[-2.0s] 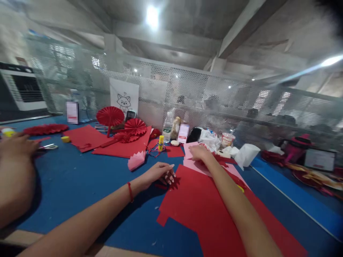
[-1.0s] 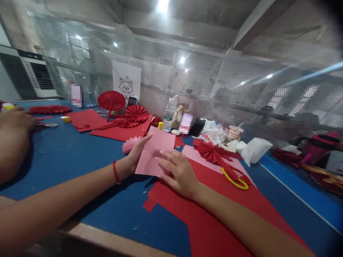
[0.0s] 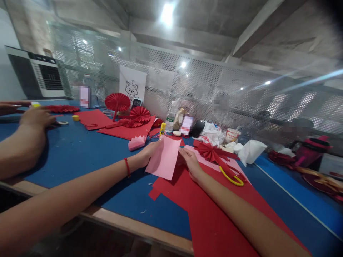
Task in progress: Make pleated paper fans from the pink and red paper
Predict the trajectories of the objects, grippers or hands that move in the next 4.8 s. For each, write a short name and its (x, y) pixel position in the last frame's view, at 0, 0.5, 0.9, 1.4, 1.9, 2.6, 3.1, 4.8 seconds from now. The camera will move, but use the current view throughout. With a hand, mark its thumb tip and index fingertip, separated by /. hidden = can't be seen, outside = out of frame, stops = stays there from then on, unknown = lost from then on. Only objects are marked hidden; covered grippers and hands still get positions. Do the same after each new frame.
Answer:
pink paper sheet with a center crease: (165, 158) (166, 158) (166, 166) (161, 171) (177, 149) (174, 150) (169, 151) (185, 166)
right hand: (179, 148)/(178, 154) (176, 149)/(176, 151) (178, 148)/(177, 148) (172, 158)/(172, 155) (187, 146)/(188, 149) (188, 146)/(190, 153) (177, 151)/(177, 151) (198, 191)/(193, 184)

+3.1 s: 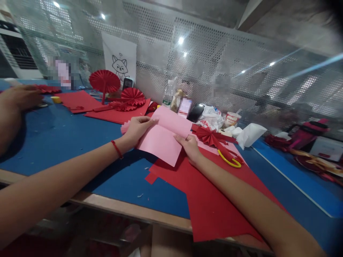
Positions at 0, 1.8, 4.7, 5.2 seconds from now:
pink paper sheet with a center crease: (165, 134) (182, 149) (181, 156) (187, 150)
left hand: (161, 120)/(156, 125) (172, 165)/(180, 170) (174, 163)/(158, 162) (140, 124)/(144, 123)
right hand: (174, 134)/(173, 135) (196, 173)/(190, 167) (193, 172)/(201, 181) (194, 164)/(201, 174)

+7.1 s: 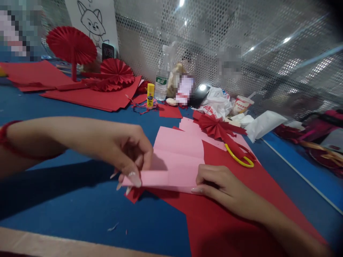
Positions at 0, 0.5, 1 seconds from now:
small pink pleated fan piece: (147, 178) (155, 185) (158, 185)
left hand: (140, 179)/(139, 182) (148, 185)/(145, 184) (157, 182)/(144, 176)
right hand: (194, 186)/(203, 192) (193, 188)/(204, 191) (193, 189)/(198, 187)

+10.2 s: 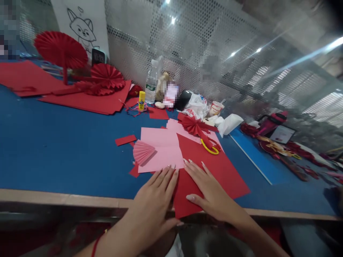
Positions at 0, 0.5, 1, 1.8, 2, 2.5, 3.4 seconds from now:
small pink pleated fan piece: (144, 152) (144, 152) (144, 146) (158, 147) (160, 145) (159, 145) (160, 150)
left hand: (181, 213)/(180, 171) (122, 225)/(130, 193) (123, 158)/(127, 139) (155, 145)/(151, 146) (154, 147)/(151, 145) (152, 147)/(151, 144) (151, 148)/(153, 145)
right hand: (187, 195)/(185, 165) (164, 164)/(165, 146) (139, 150)/(145, 145) (160, 151)/(160, 144) (163, 148)/(162, 142) (164, 146)/(161, 141) (163, 157)/(157, 145)

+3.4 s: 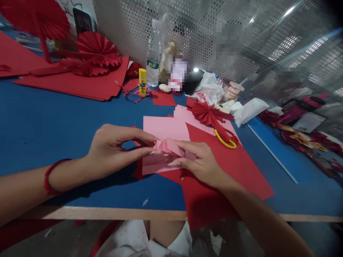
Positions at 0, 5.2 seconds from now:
small pink pleated fan piece: (167, 148) (171, 172)
right hand: (172, 160)/(163, 142) (159, 182)/(159, 174)

